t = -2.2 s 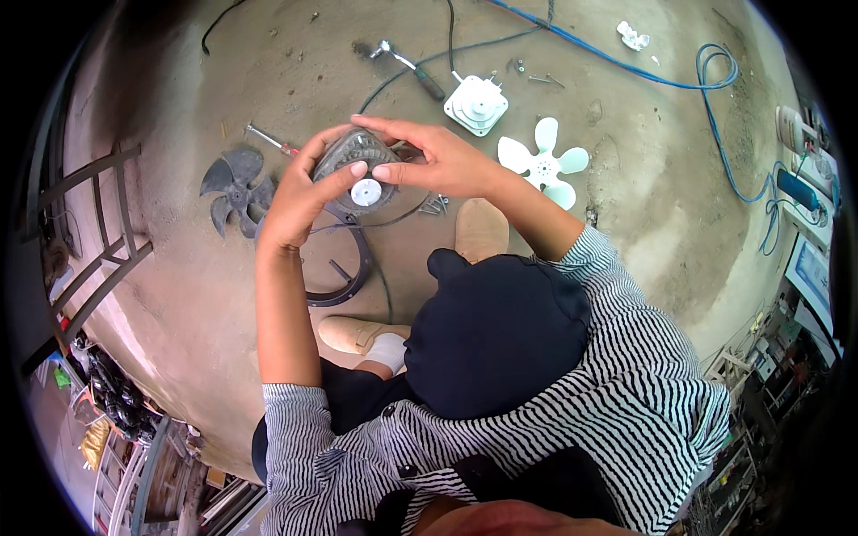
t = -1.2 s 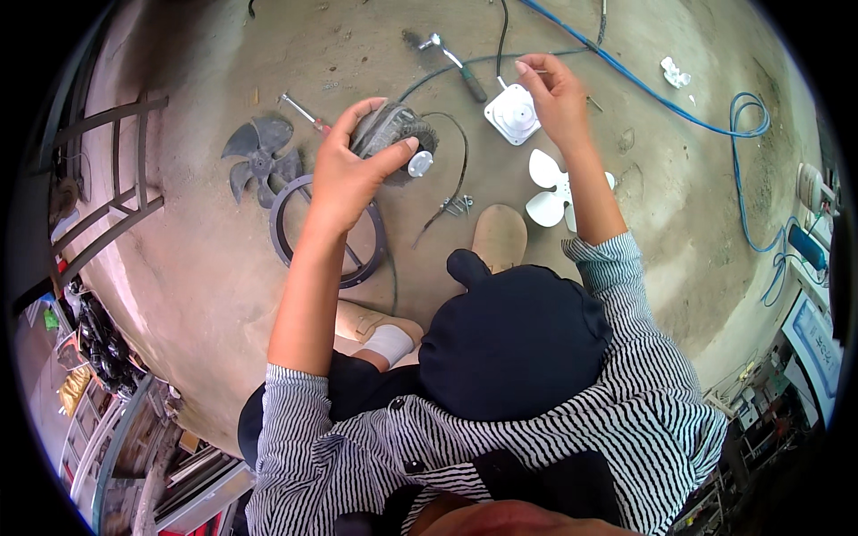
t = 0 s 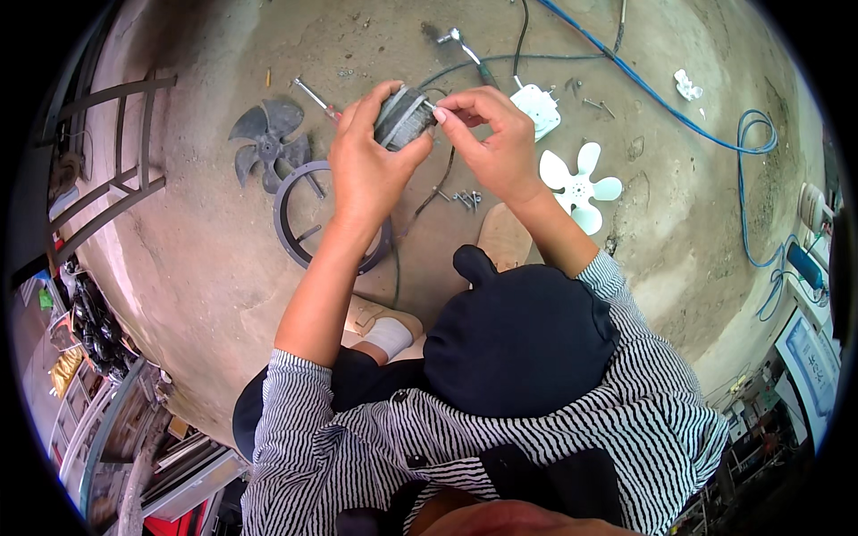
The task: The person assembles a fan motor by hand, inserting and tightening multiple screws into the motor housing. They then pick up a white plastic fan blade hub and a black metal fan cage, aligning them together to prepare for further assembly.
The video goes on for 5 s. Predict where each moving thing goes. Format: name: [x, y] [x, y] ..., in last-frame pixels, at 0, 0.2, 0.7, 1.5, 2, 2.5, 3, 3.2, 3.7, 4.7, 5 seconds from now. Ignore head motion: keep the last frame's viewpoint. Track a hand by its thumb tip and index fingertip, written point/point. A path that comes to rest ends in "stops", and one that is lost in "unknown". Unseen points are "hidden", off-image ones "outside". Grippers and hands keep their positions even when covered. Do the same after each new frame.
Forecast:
grey metal fan motor: [405, 121] [405, 119] [401, 117] [400, 116] [407, 118] [406, 116] [404, 114] [402, 115] [401, 116] [416, 134] [421, 136]
small metal nut: [434, 109] [435, 108] [425, 102] [426, 102] [431, 104] [429, 102] [425, 100] [422, 100] [420, 102] [434, 123] [440, 125]
left hand: [423, 132]/[393, 87] [423, 132]/[392, 87] [420, 132]/[391, 86] [417, 131]/[390, 84] [423, 133]/[398, 86] [424, 130]/[396, 84] [421, 130]/[394, 84] [420, 130]/[391, 84] [421, 131]/[391, 85] [419, 147]/[411, 101] [424, 150]/[417, 105]
right hand: [442, 114]/[445, 105] [444, 114]/[445, 104] [460, 121]/[441, 104] [468, 129]/[437, 96] [473, 134]/[449, 96] [470, 130]/[445, 96] [470, 116]/[443, 90] [471, 113]/[443, 88] [473, 116]/[445, 89] [436, 129]/[442, 129] [443, 129]/[448, 126]

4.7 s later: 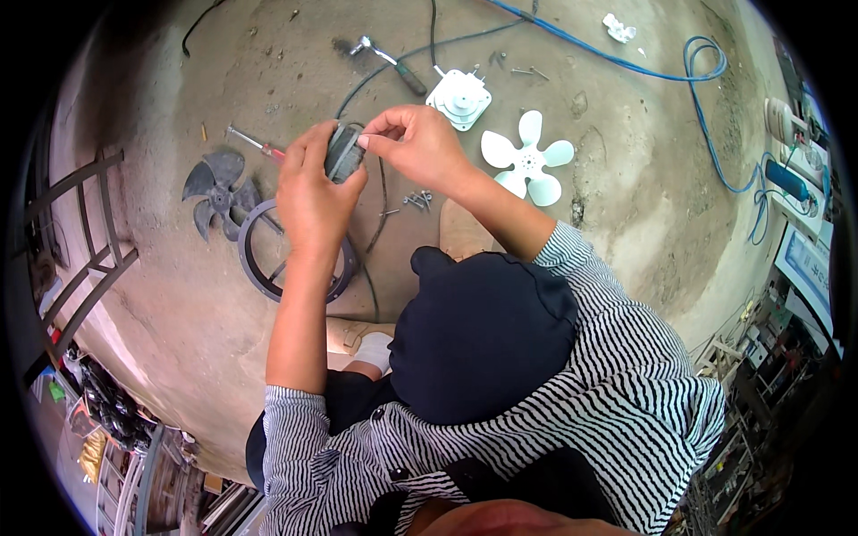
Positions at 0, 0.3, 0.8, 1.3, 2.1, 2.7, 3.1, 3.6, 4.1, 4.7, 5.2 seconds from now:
grey metal fan motor: [345, 153] [351, 153] [328, 153] [308, 155] [306, 169] [316, 154] [336, 139] [353, 168] [360, 175] [343, 153] [355, 148]
long steel bolt: [520, 71] [520, 71] [518, 72] [493, 39] [350, 127] [358, 127] hidden hidden hidden hidden hidden
left hand: [351, 164]/[331, 123] [357, 166]/[339, 124] [312, 140]/[311, 125] [269, 145]/[293, 132] [258, 166]/[289, 138] [286, 147]/[290, 124] [316, 138]/[289, 111] [354, 177]/[341, 130] [350, 182]/[342, 140] [353, 155]/[322, 123] [370, 157]/[332, 122]
right hand: [364, 142]/[370, 140] [370, 140]/[377, 135] [515, 73]/[519, 64] [479, 47]/[473, 43] [365, 111]/[362, 114] [364, 119]/[350, 117] [366, 137]/[351, 96] [376, 175]/[345, 126] [388, 157]/[382, 118] [524, 106]/[531, 103] [390, 113]/[381, 102]

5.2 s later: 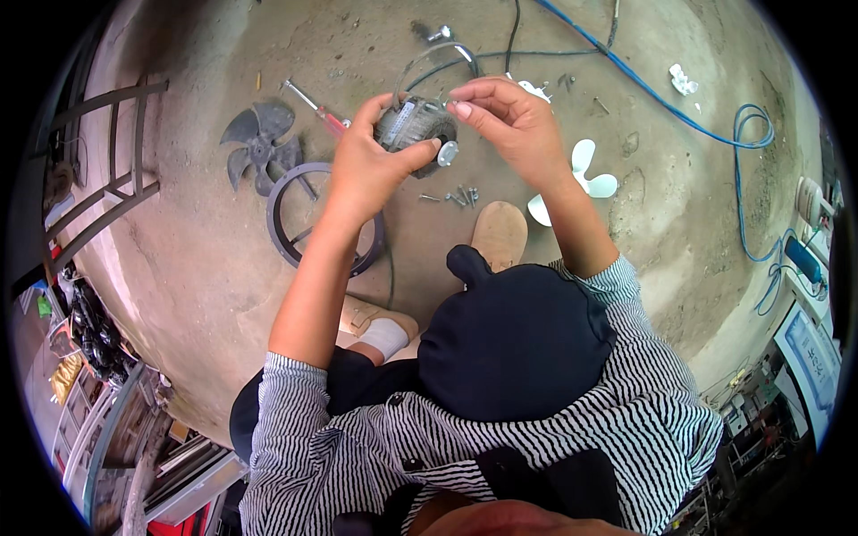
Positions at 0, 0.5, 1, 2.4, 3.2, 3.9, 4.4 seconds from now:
small metal nut: [449, 105] [441, 111] [439, 112] [439, 115] [439, 111] [428, 107] [428, 109]
right hand: [463, 107]/[456, 94] [453, 117]/[444, 98] [451, 118]/[442, 106] [448, 124]/[450, 116] [446, 128]/[445, 109] [440, 135]/[448, 99] [438, 141]/[447, 104]

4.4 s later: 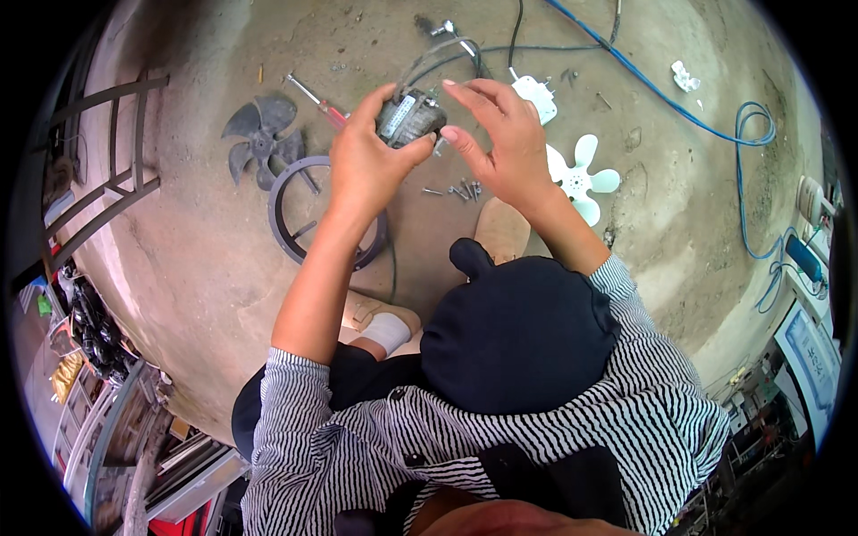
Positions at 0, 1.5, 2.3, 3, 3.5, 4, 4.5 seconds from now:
small metal nut: [433, 100] [438, 106] [442, 109] [447, 110] [451, 110] [449, 113] [445, 114]
left hand: [426, 138]/[391, 91] [426, 144]/[410, 91] [426, 144]/[413, 91] [430, 147]/[417, 95] stops
right hand: [444, 132]/[453, 95] [444, 112]/[451, 111] [446, 117]/[455, 114] stops

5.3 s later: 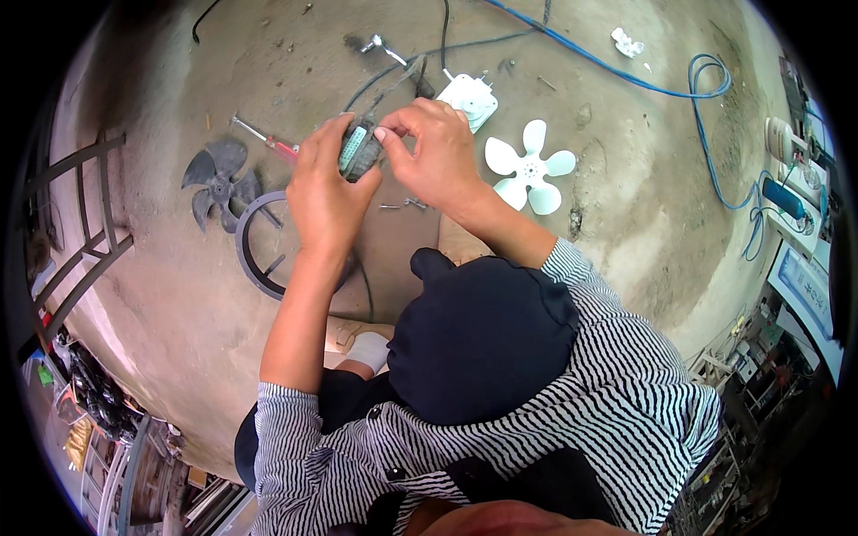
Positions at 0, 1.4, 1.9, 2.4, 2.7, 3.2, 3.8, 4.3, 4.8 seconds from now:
grey metal fan motor: [358, 150] [310, 160] [318, 165] [326, 164] [322, 168] [305, 174] [336, 156] [347, 139] [363, 143]
long steel bolt: [547, 83] [346, 113] [355, 120] [368, 126] [362, 130] [341, 138] [375, 130] hidden hidden
left hand: [365, 166]/[348, 117] [253, 180]/[301, 135] [271, 182]/[310, 141] [292, 176]/[312, 134] [284, 183]/[313, 142] [248, 187]/[290, 143] [307, 164]/[316, 128] [341, 145]/[310, 114] [306, 131]/[257, 90]
right hand: [384, 135]/[388, 135] [359, 98]/[356, 96] [361, 105]/[360, 106] [373, 115]/[371, 115] [367, 122]/[367, 120] [356, 129]/[361, 132] [382, 117]/[373, 126] [375, 139]/[369, 106] [388, 156]/[380, 102]

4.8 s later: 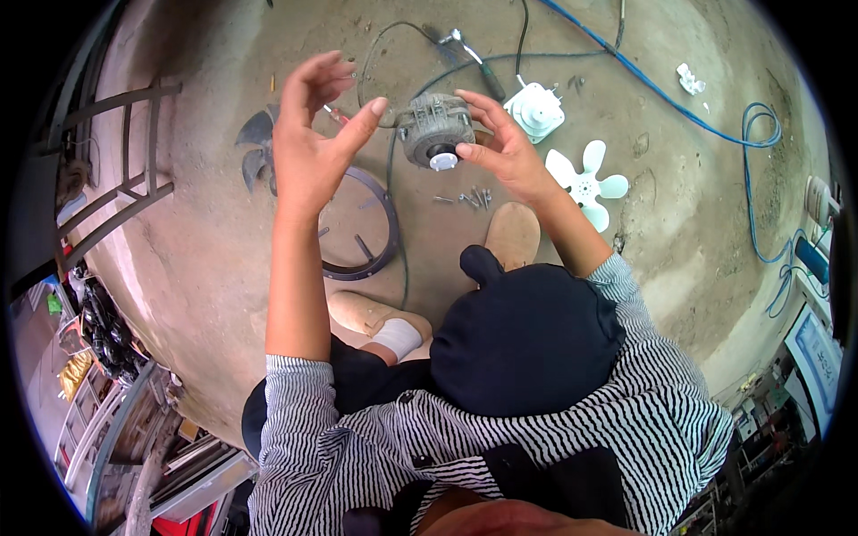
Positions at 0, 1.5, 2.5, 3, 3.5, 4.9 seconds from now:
grey metal fan motor: [436, 130] [422, 133] [415, 127] [433, 131] [423, 126] [423, 123]
small metal nut: hidden hidden [578, 74] [497, 99] [461, 116] [450, 108]
left hand: [387, 106]/[342, 57] [428, 152]/[413, 99] [433, 140]/[404, 97] [451, 147]/[421, 102] [447, 142]/[415, 102] [446, 140]/[411, 97]
right hand: [459, 148]/[457, 94] [444, 146]/[448, 79] [577, 71]/[580, 71] [502, 98]/[495, 91] [466, 121]/[465, 106] [453, 132]/[457, 106]

